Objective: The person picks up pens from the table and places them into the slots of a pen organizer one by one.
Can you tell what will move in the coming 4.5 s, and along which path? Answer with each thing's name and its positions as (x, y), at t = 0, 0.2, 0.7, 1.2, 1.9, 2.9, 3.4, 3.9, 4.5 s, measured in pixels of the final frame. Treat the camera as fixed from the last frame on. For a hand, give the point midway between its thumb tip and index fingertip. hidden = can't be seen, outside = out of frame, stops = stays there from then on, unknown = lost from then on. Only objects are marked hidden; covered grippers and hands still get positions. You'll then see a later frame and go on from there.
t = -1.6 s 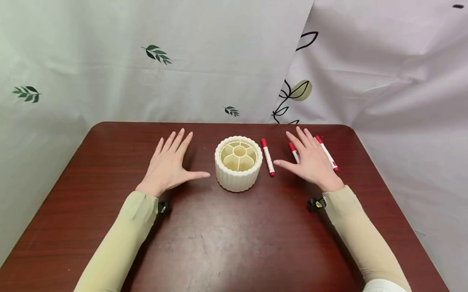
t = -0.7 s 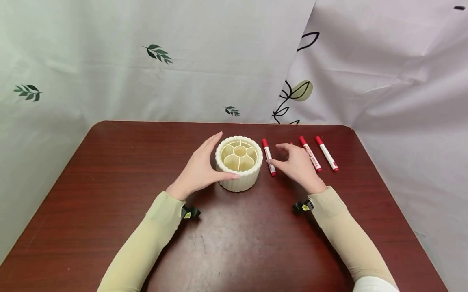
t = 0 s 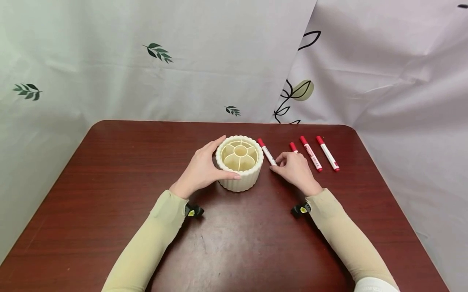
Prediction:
red and white marker: (268, 155) (269, 155) (275, 148) (280, 140) (285, 126) (277, 119) (263, 127) (253, 137) (252, 141)
right hand: (272, 166) (274, 165) (282, 149) (288, 136) (300, 117) (292, 104) (272, 111) (255, 122) (248, 132)

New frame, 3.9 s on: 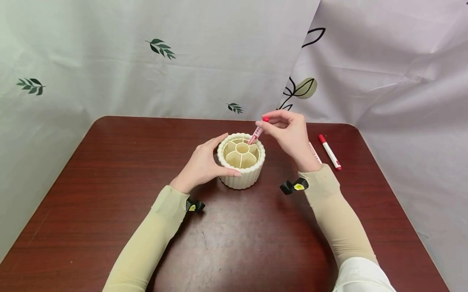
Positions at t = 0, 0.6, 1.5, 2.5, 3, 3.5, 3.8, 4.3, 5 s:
red and white marker: (256, 135) (253, 139) (241, 133) stops
right hand: (258, 120) (250, 130) (272, 122) (303, 138) (306, 149) (306, 159) (306, 162) (305, 166) (305, 170)

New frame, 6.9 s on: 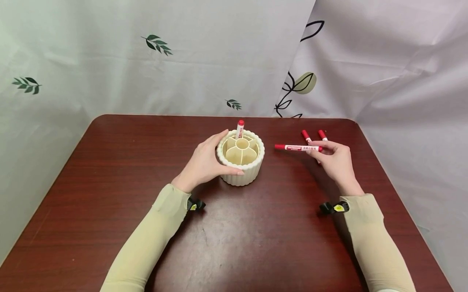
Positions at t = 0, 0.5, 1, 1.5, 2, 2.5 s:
red and white marker: (298, 148) (299, 147) (300, 142) (296, 125) (287, 112) (274, 110)
right hand: (308, 147) (309, 141) (308, 134) (307, 114) (300, 97) (286, 91)

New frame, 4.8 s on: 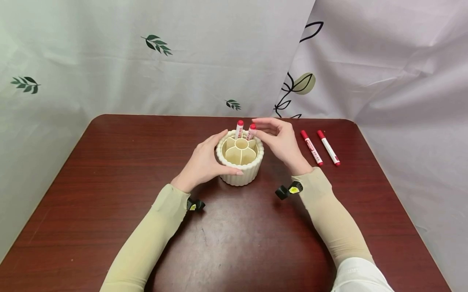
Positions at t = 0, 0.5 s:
right hand: (250, 125) (263, 121)

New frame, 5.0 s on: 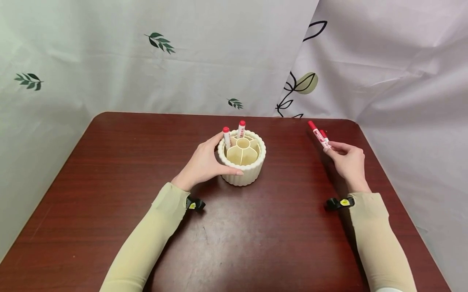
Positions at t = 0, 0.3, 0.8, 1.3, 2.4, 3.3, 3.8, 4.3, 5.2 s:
red and white marker: (320, 136) (318, 132) (309, 125) (299, 134) (282, 112) (261, 124) (255, 129) (255, 130) (250, 131)
right hand: (327, 146) (325, 142) (319, 134) (311, 130) (295, 102) (262, 112) (251, 123) (250, 126) (264, 120)

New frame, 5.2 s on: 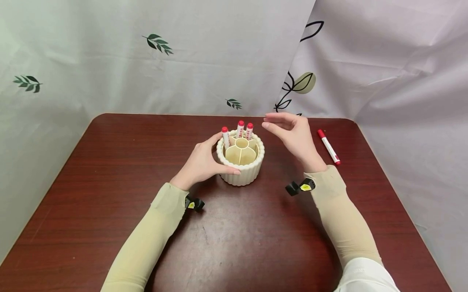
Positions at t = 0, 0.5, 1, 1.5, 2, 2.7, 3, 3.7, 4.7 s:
red and white marker: (329, 147) (329, 147) (329, 147) (329, 147) (329, 147) (329, 147) (328, 147) (324, 147) (314, 138)
right hand: (262, 120) (275, 125) (287, 129) (307, 133) (328, 135) (339, 146) (337, 149) (328, 153) (322, 134)

